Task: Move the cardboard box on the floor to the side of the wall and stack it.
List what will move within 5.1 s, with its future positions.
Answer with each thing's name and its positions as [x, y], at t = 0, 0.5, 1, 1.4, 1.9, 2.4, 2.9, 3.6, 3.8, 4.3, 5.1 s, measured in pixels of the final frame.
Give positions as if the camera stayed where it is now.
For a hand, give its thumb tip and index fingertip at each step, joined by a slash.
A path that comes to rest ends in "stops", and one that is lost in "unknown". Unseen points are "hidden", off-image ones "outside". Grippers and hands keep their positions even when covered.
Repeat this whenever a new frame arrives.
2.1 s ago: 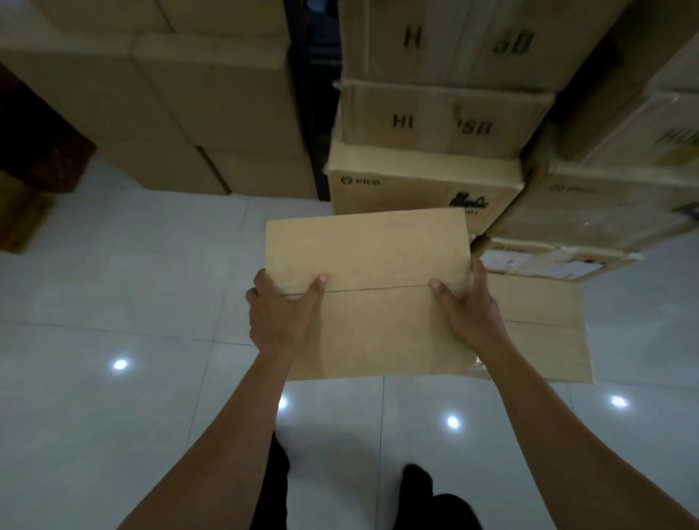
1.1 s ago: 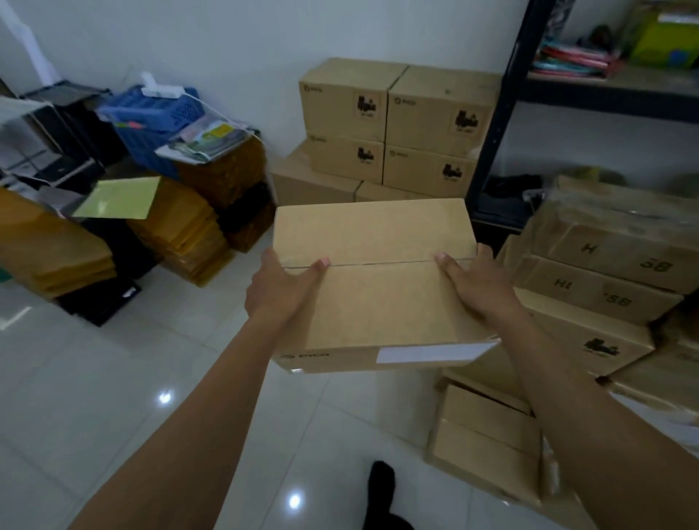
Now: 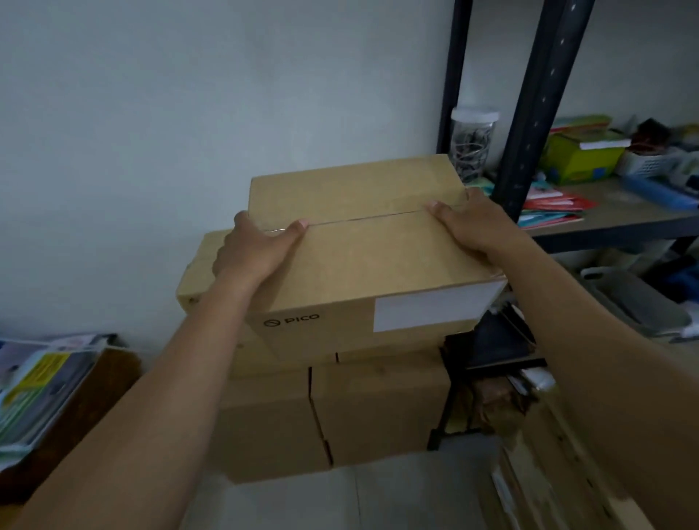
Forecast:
PICO cardboard box with white label: [366, 254] [386, 222] [382, 214] [392, 214] stops
left hand: [306, 216]/[259, 217] [347, 178]/[318, 187] [344, 171]/[314, 179] [365, 178]/[342, 171] [388, 354]/[360, 329] outside outside outside outside outside outside
right hand: [429, 198]/[463, 189] [432, 172]/[450, 174] [422, 159]/[426, 167] [402, 170]/[407, 188] [416, 353]/[418, 364] outside outside outside outside outside outside

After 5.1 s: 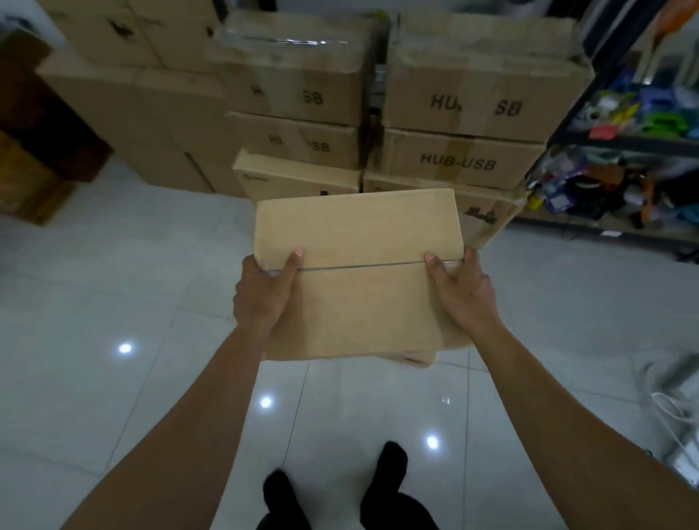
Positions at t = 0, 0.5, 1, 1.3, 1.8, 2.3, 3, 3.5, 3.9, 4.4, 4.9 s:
PICO cardboard box: [360, 273] [144, 306] outside outside outside outside outside outside outside stops
left hand: [300, 248]/[265, 255] outside outside outside outside outside outside outside outside outside/[12, 17] outside/[12, 85]
right hand: [433, 251]/[456, 248] [185, 248]/[238, 232] outside/[63, 172] outside/[12, 100] outside outside outside outside outside outside/[34, 41] outside/[20, 119]

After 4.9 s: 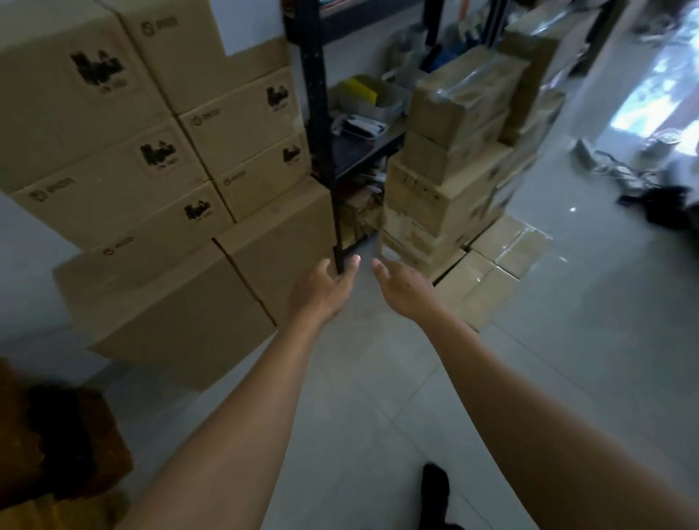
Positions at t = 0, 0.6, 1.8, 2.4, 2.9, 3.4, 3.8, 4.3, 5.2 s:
PICO cardboard box: [475, 288] [475, 288] [466, 296] [464, 289] [503, 251] [437, 253] [331, 290] [175, 224] [170, 43]
left hand: [358, 255]/[328, 259] [547, 243]/[498, 251] [464, 294]/[440, 307] [464, 284]/[448, 300] [537, 226]/[512, 256] [537, 231]/[498, 282] [402, 296]/[339, 368] [54, 157]/outside outside
right hand: [374, 259]/[387, 265] [565, 247]/[560, 255] [492, 271]/[493, 267] [495, 260]/[497, 254] [569, 187]/[558, 179] [567, 150]/[544, 147] [457, 180]/[437, 163] [226, 73]/[233, 67] outside

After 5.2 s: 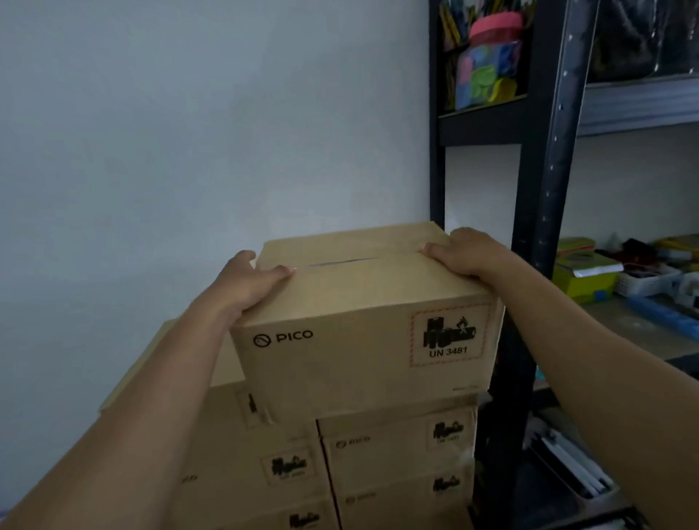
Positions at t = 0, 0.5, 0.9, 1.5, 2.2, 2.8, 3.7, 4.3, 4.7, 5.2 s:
PICO cardboard box: [366, 317] [379, 293] [373, 285] [372, 292] stops
left hand: [290, 261]/[262, 254] [309, 253]/[305, 263] [278, 227]/[280, 225] [368, 350]/[343, 329] outside unknown
right hand: [420, 241]/[444, 244] [418, 274]/[407, 233] [406, 269]/[404, 238] [391, 355]/[398, 348] outside unknown

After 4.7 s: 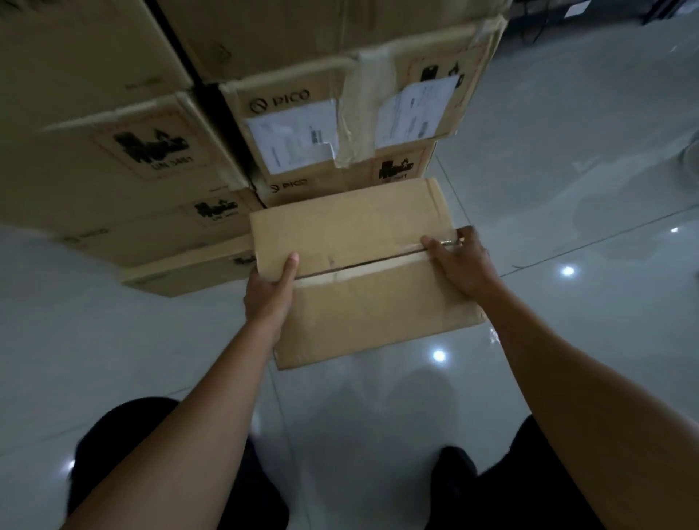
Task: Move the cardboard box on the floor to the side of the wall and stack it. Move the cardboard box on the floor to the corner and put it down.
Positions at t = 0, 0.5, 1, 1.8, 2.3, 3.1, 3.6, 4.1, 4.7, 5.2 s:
PICO cardboard box with pale torn seam: [366, 271] [253, 269] hidden hidden hidden hidden hidden hidden hidden hidden
right hand: [427, 237]/[451, 235] [506, 20]/[527, 44] unknown

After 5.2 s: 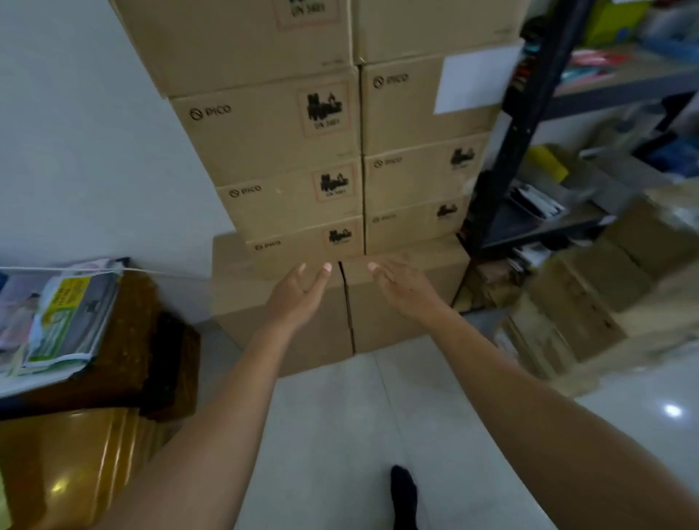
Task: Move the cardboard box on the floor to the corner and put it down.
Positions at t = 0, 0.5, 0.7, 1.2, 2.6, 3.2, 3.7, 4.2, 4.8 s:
pair of taped HUB-USB cardboard boxes: [639, 246] [639, 246] [639, 246] [639, 246] [645, 237] [670, 231] [674, 229] [552, 256] [302, 344]
left hand: [328, 265]/[305, 261] [474, 349]/[433, 336] [586, 353]/[530, 338] [697, 316]/[625, 313] [580, 287]/[579, 287] [591, 274]/[614, 271] [587, 272]/[607, 268] [465, 308]/[490, 305] [244, 391]/[260, 396]
right hand: [372, 265]/[371, 269] [531, 379]/[535, 382] [671, 402]/[650, 396] outside outside outside outside [626, 255]/[596, 260] [357, 330]/[354, 329]

